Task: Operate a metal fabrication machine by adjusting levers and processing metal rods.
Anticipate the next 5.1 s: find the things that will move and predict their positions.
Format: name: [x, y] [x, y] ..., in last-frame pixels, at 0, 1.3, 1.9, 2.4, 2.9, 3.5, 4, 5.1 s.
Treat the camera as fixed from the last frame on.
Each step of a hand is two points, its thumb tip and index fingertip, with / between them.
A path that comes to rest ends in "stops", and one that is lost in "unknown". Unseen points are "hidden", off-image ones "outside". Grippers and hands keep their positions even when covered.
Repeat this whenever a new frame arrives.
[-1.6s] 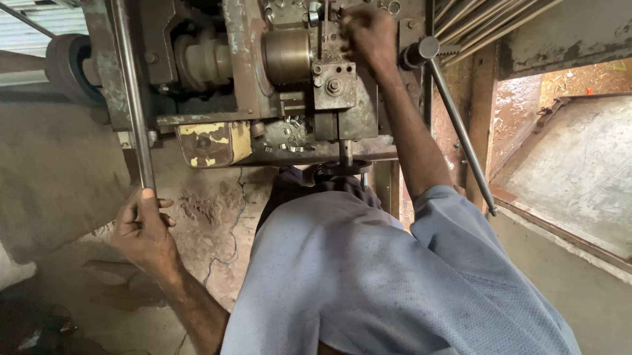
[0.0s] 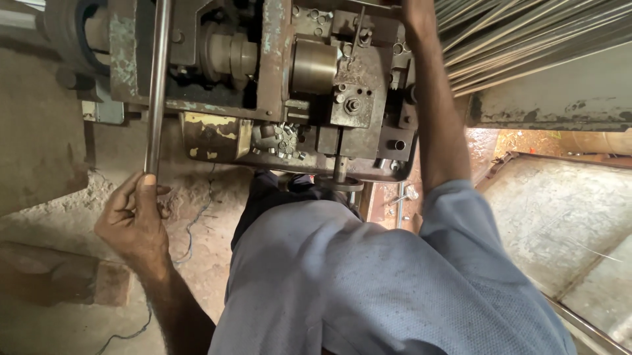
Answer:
long steel lever with red thread: [158, 84] [157, 84] [151, 78] [152, 81] [152, 82] [151, 92] [154, 90] [152, 97]
left hand: [148, 177]/[143, 170] [150, 180]/[146, 174] [148, 185]/[149, 182] [149, 186]/[150, 185] [148, 190]/[151, 187] [147, 189]/[148, 186] [150, 190]/[153, 186] [146, 185]/[149, 182]
right hand: outside [387, 40]/[395, 30] [367, 98]/[388, 80] [378, 82]/[386, 69] [398, 114]/[401, 110] [440, 77]/[457, 70] [448, 108]/[440, 98] [406, 122]/[411, 121]

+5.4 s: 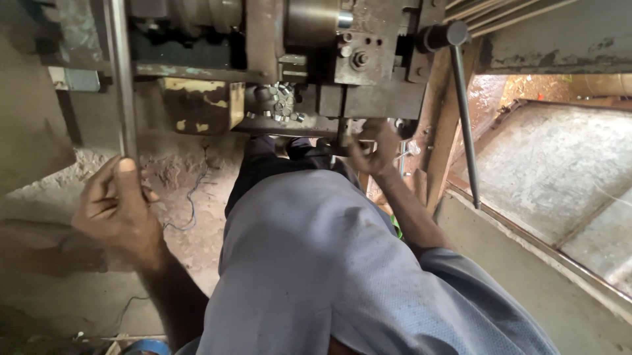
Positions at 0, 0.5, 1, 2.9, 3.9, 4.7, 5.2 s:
long steel lever with red thread: [120, 59] [117, 82] [236, 63] [173, 21] outside outside outside
left hand: [123, 165]/[123, 158] [143, 186]/[129, 168] [213, 171]/[207, 146] [199, 189]/[243, 122] [84, 101]/[82, 89] [4, 129]/[35, 104] outside/[13, 119]
right hand: [353, 132]/[363, 130] [281, 103]/[282, 82] [345, 105]/[343, 91] [101, 311]/[111, 283] [260, 197]/[259, 178] [322, 114]/[315, 96] [267, 93]/[260, 79]

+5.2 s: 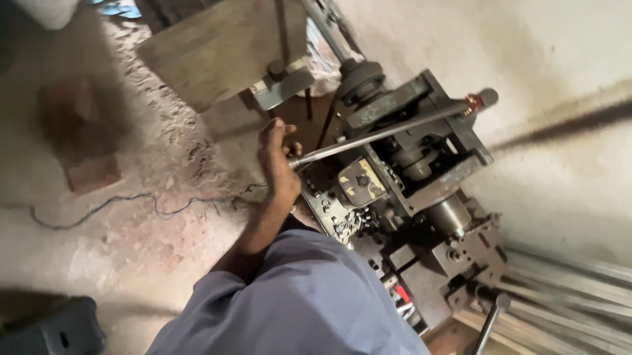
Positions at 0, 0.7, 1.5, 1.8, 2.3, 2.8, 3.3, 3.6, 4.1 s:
long steel lever with red thread: [390, 131] [227, 132] [216, 116] [232, 120] [243, 122] [255, 120] [256, 108] [258, 102] [263, 99]
round metal handwheel: hidden [401, 217] [458, 233] [435, 252] [447, 278] [477, 298] [446, 298] [437, 300] [428, 305]
left hand: [277, 125]/[278, 122] [170, 233]/[136, 235] [137, 218]/[95, 235] [150, 211]/[106, 216] [155, 208]/[107, 204] [155, 187]/[108, 178] [139, 160]/[101, 150] [130, 143]/[106, 125] [138, 125]/[107, 105]
right hand: [354, 215]/[357, 203] [356, 212]/[358, 211] [347, 230]/[343, 237] [376, 271]/[371, 265] [373, 289]/[369, 284] [371, 298]/[349, 296] [369, 310]/[337, 312] [363, 314]/[330, 313] [338, 310]/[313, 312]

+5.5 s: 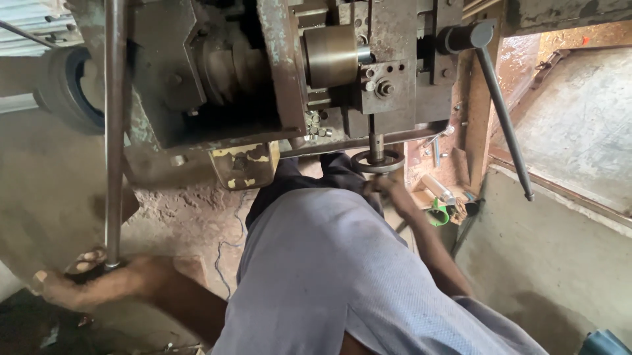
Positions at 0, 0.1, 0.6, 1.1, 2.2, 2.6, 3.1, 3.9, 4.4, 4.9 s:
long steel lever with red thread: [114, 120] [113, 119] [112, 122] [111, 124] [129, 127] [117, 127] [117, 125] [116, 126] [123, 129] [118, 127]
left hand: [116, 268]/[57, 285] [117, 269]/[54, 279] [105, 290]/[53, 278] [83, 273]/[52, 274] [112, 256]/[83, 279] [103, 267]/[58, 280] [98, 275]/[56, 277] [95, 259]/[57, 280] [105, 260]/[75, 279] [91, 260]/[54, 278]
right hand: [375, 176]/[370, 179] [392, 170]/[386, 170] [407, 157]/[386, 167] [419, 153]/[396, 174] [369, 163]/[368, 157] [385, 168]/[380, 166] [415, 155]/[391, 162] [351, 168]/[352, 169] [362, 167]/[363, 171] [384, 173]/[380, 170]

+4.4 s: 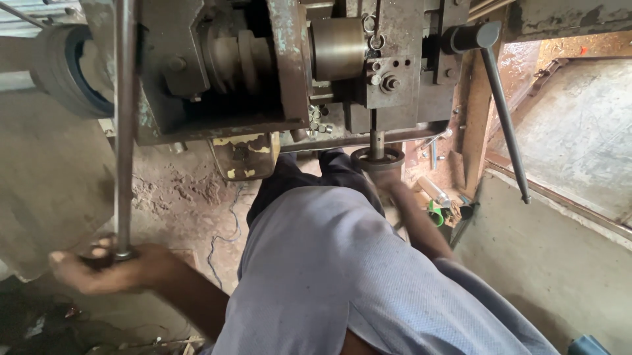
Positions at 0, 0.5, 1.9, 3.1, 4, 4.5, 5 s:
left hand: [100, 246]/[68, 265] [86, 246]/[47, 262] [93, 247]/[51, 265] [84, 247]/[47, 262] [97, 249]/[52, 264] [94, 235]/[54, 262] [80, 237]/[43, 261]
right hand: [363, 165]/[364, 170] [385, 172]/[380, 170] [353, 162]/[356, 163] [361, 170]/[362, 170] [395, 157]/[386, 159] [372, 174]/[366, 176] [357, 172]/[358, 170]

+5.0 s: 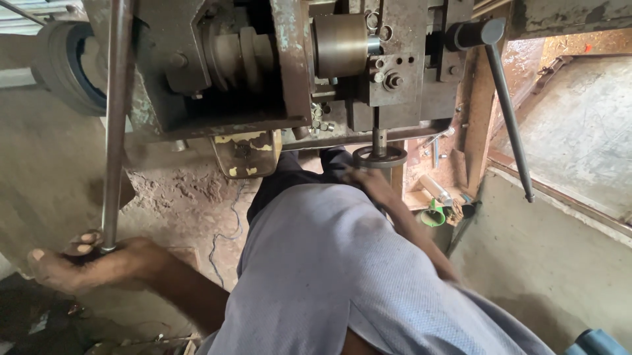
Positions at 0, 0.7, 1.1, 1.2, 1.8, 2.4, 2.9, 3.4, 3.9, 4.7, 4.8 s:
left hand: [83, 237]/[47, 260] [92, 244]/[52, 260] [88, 243]/[49, 262] [89, 243]/[52, 265] [97, 241]/[54, 261] [97, 236]/[48, 256] [90, 245]/[49, 257] [92, 244]/[50, 259] [94, 236]/[52, 257] [83, 241]/[46, 255] [87, 243]/[47, 264]
right hand: [359, 170]/[359, 168] [419, 151]/[394, 153] [424, 149]/[395, 161] [420, 150]/[395, 165] [373, 172]/[368, 173] [384, 167]/[377, 168] [411, 152]/[391, 162] [424, 147]/[397, 158] [393, 162]/[386, 165] [391, 161]/[386, 157] [373, 162]/[371, 157]

